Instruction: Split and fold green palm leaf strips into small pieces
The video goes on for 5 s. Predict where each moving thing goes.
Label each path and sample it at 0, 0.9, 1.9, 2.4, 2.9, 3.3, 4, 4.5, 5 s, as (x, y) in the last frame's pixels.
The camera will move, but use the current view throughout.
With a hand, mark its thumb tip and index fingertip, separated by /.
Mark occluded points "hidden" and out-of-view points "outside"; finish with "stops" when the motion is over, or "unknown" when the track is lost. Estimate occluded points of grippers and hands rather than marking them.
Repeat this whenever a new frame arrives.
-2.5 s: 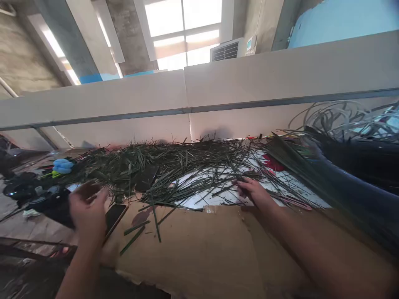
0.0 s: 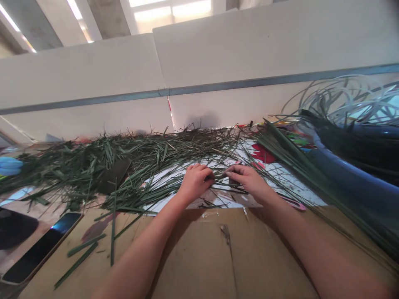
left hand: (212, 180)/(214, 181) (220, 176)/(219, 176) (219, 175)/(217, 171) (220, 177)/(217, 176) (223, 178)/(221, 175) (220, 174)/(218, 172) (221, 177)/(223, 173) (219, 178)/(221, 174) (222, 178)/(220, 176)
right hand: (225, 172)/(225, 176) (229, 171)/(224, 164) (223, 174)/(222, 175) (222, 174)/(222, 174) (231, 170)/(224, 162) (228, 169)/(226, 169) (223, 177)/(221, 179) (224, 176)/(221, 178) (224, 175)/(222, 175)

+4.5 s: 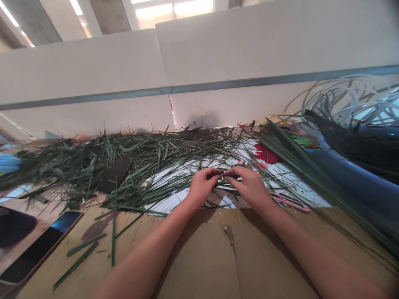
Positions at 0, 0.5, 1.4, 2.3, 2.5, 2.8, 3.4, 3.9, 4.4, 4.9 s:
left hand: (222, 177)/(224, 173) (225, 178)/(223, 176) (215, 174)/(218, 174) (221, 178)/(223, 175) (220, 177)/(221, 174) (225, 179)/(223, 174) (228, 181)/(223, 172) (225, 178)/(219, 176) (229, 182)/(224, 178) (228, 181)/(222, 175)

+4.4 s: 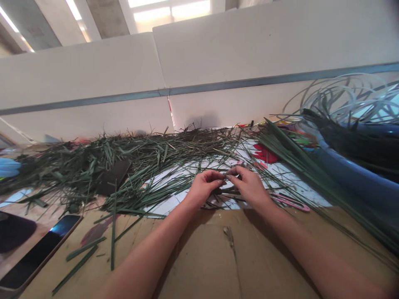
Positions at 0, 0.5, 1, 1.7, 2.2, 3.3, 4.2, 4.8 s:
left hand: (228, 183)/(223, 178) (227, 182)/(221, 176) (226, 180)/(218, 178) (223, 176)/(218, 177) (222, 175)/(218, 176) (221, 175)/(217, 175) (223, 177)/(219, 178) (226, 182)/(221, 181)

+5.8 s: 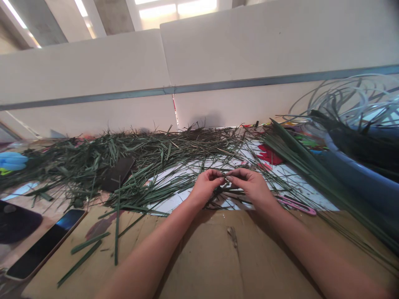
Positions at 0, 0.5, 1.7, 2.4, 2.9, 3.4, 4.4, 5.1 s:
right hand: (226, 177)/(226, 177) (228, 177)/(227, 175) (232, 172)/(234, 172) (229, 174)/(232, 174) (227, 177)/(230, 178) stops

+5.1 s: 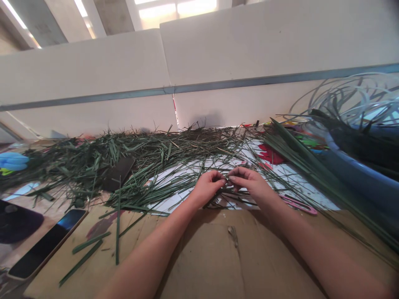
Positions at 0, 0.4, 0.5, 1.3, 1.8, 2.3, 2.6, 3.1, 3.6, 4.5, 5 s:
right hand: (228, 178)/(229, 178) (227, 182)/(228, 181) (227, 182)/(228, 182) (228, 179)/(230, 178) (228, 180)/(229, 179) (231, 173)/(235, 173) (233, 171)/(237, 172) (230, 174)/(232, 176) (231, 172)/(235, 176) (230, 175)/(234, 180) (228, 177)/(233, 181)

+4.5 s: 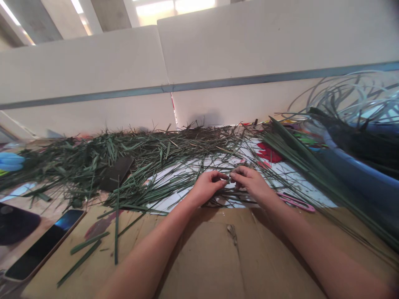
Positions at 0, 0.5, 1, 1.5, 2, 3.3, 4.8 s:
left hand: (227, 183)/(228, 181) (230, 182)/(227, 183) (229, 180)/(226, 182) (227, 181)/(226, 183) (225, 181)/(224, 181) (220, 171)/(215, 173) (226, 176)/(221, 175)
right hand: (229, 173)/(233, 178) (228, 175)/(232, 179) (227, 175)/(232, 179) (230, 171)/(234, 175) (232, 168)/(235, 171) (235, 167)/(236, 160) (235, 168)/(232, 166)

